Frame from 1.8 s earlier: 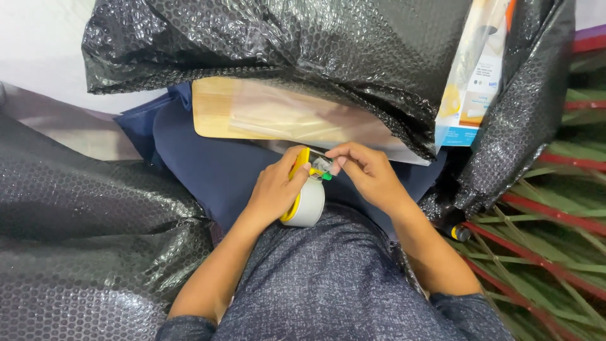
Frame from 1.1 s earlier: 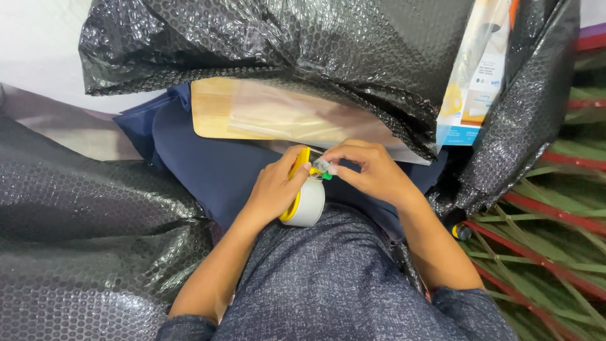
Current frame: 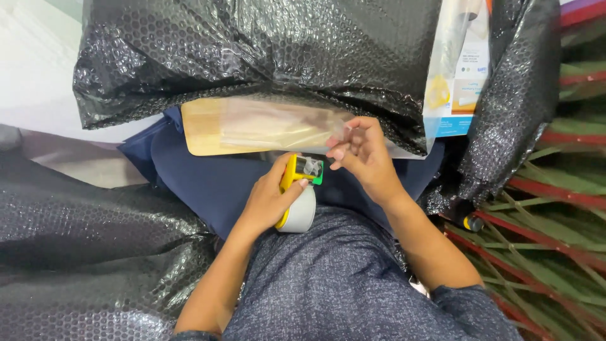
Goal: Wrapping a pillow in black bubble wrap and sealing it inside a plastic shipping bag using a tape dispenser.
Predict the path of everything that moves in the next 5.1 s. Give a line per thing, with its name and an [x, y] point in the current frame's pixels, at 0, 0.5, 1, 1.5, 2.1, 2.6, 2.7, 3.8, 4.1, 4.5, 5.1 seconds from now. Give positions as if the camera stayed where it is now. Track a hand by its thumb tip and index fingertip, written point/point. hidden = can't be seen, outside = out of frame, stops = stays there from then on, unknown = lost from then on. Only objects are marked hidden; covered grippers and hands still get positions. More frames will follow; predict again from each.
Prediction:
yellow tape dispenser with tape roll: [299, 194] [301, 198] [302, 198] [301, 199] [299, 200] [292, 197] [292, 198] [285, 201] [285, 202] [284, 199] [397, 134]
small piece of clear tape: [339, 131] [322, 131] [327, 138] [323, 136] [328, 136] [331, 140] [325, 144] [324, 141] [325, 141] [337, 139] [469, 148]
left hand: [304, 180]/[296, 155] [315, 191]/[303, 157] [315, 190]/[300, 158] [315, 190]/[300, 158] [312, 191]/[303, 152] [306, 183]/[299, 145] [304, 181]/[301, 150] [288, 167]/[292, 171] [286, 167]/[292, 170] [288, 161]/[291, 157] [444, 68]/[439, 64]
right hand: [337, 150]/[348, 127] [314, 168]/[317, 133] [319, 161]/[333, 137] [313, 157]/[328, 133] [316, 158]/[334, 130] [313, 178]/[338, 137] [313, 173]/[334, 140] [312, 168]/[325, 140] [309, 167]/[324, 142] [316, 168]/[341, 139] [427, 177]/[479, 157]

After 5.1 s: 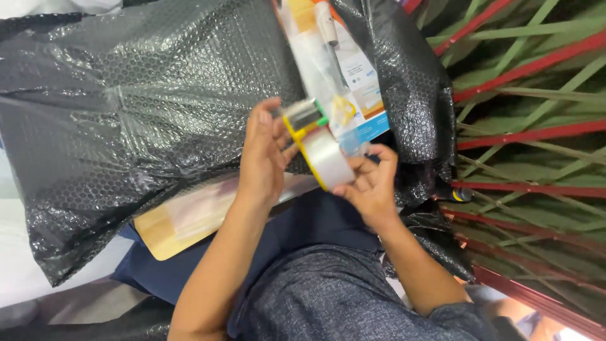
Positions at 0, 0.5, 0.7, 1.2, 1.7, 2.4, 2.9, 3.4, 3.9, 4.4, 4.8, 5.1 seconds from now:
yellow tape dispenser with tape roll: [321, 148] [368, 85] [364, 90] [376, 96] stops
pillow wrapped in black bubble wrap: [142, 114] [142, 114] [142, 114] [142, 114] [192, 79] [188, 70] [185, 59] [184, 66] [182, 72] stops
small piece of clear tape: [354, 145] [413, 80] [401, 83] [402, 118] [363, 114] [333, 94] [335, 96] [331, 92] [331, 92] [326, 96] [339, 93] [335, 99]
left hand: [263, 113]/[277, 101] [317, 176]/[328, 149] [316, 156]/[321, 150] [317, 146]/[319, 143] [327, 148]/[326, 116] [326, 126]/[330, 106] [321, 111]/[325, 104] [326, 105]/[307, 78] [319, 96]/[306, 79] [318, 97]/[305, 86] stops
right hand: [333, 187]/[369, 146] [382, 102]/[417, 83] [376, 105]/[406, 87] [375, 140]/[414, 120] [339, 135]/[364, 112] [315, 114]/[335, 92] [321, 115]/[337, 95] [316, 112]/[335, 92] [316, 111]/[333, 92] [309, 108]/[328, 94] [327, 104]/[342, 91] [342, 98]/[334, 100]

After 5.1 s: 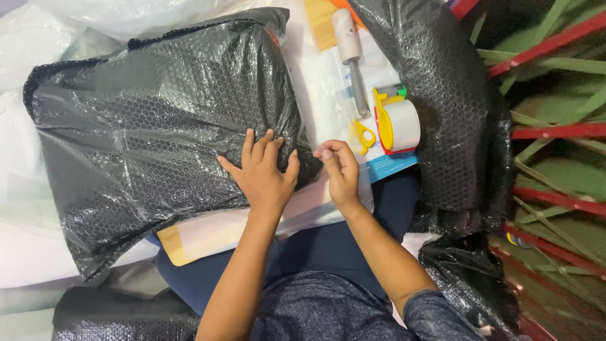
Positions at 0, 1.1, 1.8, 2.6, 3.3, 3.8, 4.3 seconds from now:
small piece of clear tape: [319, 150] [307, 153] [305, 146] [303, 147] [302, 146] [305, 145] [304, 141]
right hand: [325, 150]/[320, 149] [309, 156]/[314, 151] [303, 154]/[309, 146] [300, 154]/[306, 140] [295, 149]/[302, 142] [318, 131]/[311, 135] [297, 141]/[306, 136]

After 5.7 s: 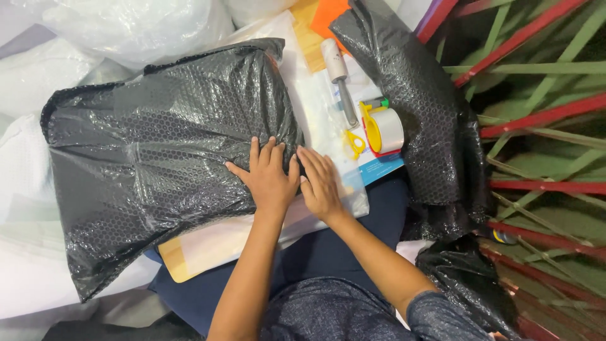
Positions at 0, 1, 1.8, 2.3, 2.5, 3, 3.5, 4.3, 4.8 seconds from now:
yellow tape dispenser with tape roll: [382, 128] [382, 128] [382, 128] [385, 134] [385, 137] [366, 160] [248, 257] [243, 294] [242, 290]
pillow wrapped in black bubble wrap: [170, 152] [182, 157] [192, 150] [206, 136] [207, 139] [187, 168] stops
left hand: [292, 156]/[284, 146] [81, 278]/[67, 286] [115, 299]/[110, 273] [153, 286]/[143, 270] [138, 287]/[127, 275] [191, 270]/[188, 259] [209, 268]/[214, 240] [203, 284]/[218, 265] [208, 285]/[224, 265]
right hand: [303, 176]/[298, 150] [291, 179]/[296, 141] [312, 163]/[321, 108] [368, 167]/[400, 146] [375, 168]/[403, 140] [349, 199]/[387, 180] [245, 316]/[242, 274] [217, 273]/[218, 269] [233, 260]/[235, 259]

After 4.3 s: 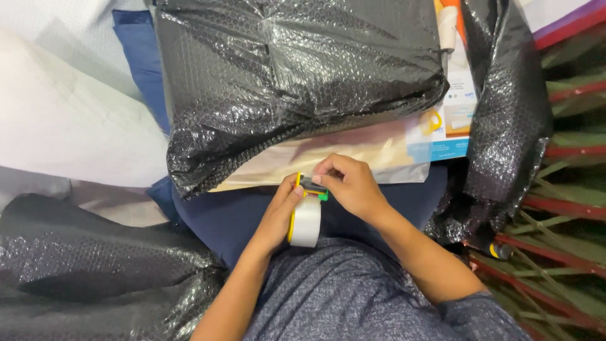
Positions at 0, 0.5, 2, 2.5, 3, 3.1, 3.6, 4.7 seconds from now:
yellow tape dispenser with tape roll: [306, 212] [303, 209] [303, 211] [308, 210] [327, 208] [328, 206] [341, 197] [475, 130]
small piece of clear tape: hidden hidden hidden hidden hidden hidden [354, 184] [495, 159]
left hand: [301, 182]/[309, 171] [303, 186]/[312, 174] [310, 188]/[314, 185] [314, 191]/[317, 187] [334, 202]/[333, 185] [337, 202]/[335, 184] [349, 200]/[349, 180] [448, 139]/[438, 130]
right hand: [316, 176]/[318, 173] [322, 172]/[324, 173] [319, 182]/[319, 179] [322, 182]/[322, 179] [343, 190]/[344, 192] [346, 190]/[345, 191] [353, 183]/[352, 185] [499, 156]/[492, 161]

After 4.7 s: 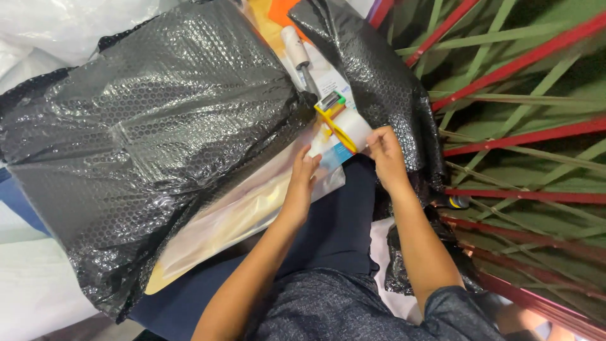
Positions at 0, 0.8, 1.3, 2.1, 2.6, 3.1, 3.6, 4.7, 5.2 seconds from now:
yellow tape dispenser with tape roll: [342, 125] [325, 142] stops
pillow wrapped in black bubble wrap: [151, 144] [151, 144] [151, 144] [151, 144] [151, 144] [151, 150] [155, 149] [159, 143] [165, 136]
small piece of clear tape: [372, 139] [292, 205] [168, 312] outside [173, 337] [182, 298] [200, 269] [155, 253] [153, 254]
left hand: [305, 155]/[306, 145] [225, 295]/[204, 273] [169, 317]/[166, 308] outside/[121, 327] [172, 334]/[168, 331] outside outside/[74, 340] [123, 321]/[87, 326] [70, 317]/[80, 311]
right hand: [372, 136]/[371, 141] [296, 203]/[301, 204] [159, 312]/[169, 306] [159, 334]/outside [167, 335]/[167, 336] [178, 297]/[179, 292] [197, 269]/[195, 265] [152, 253]/[153, 251] [154, 276]/[151, 253]

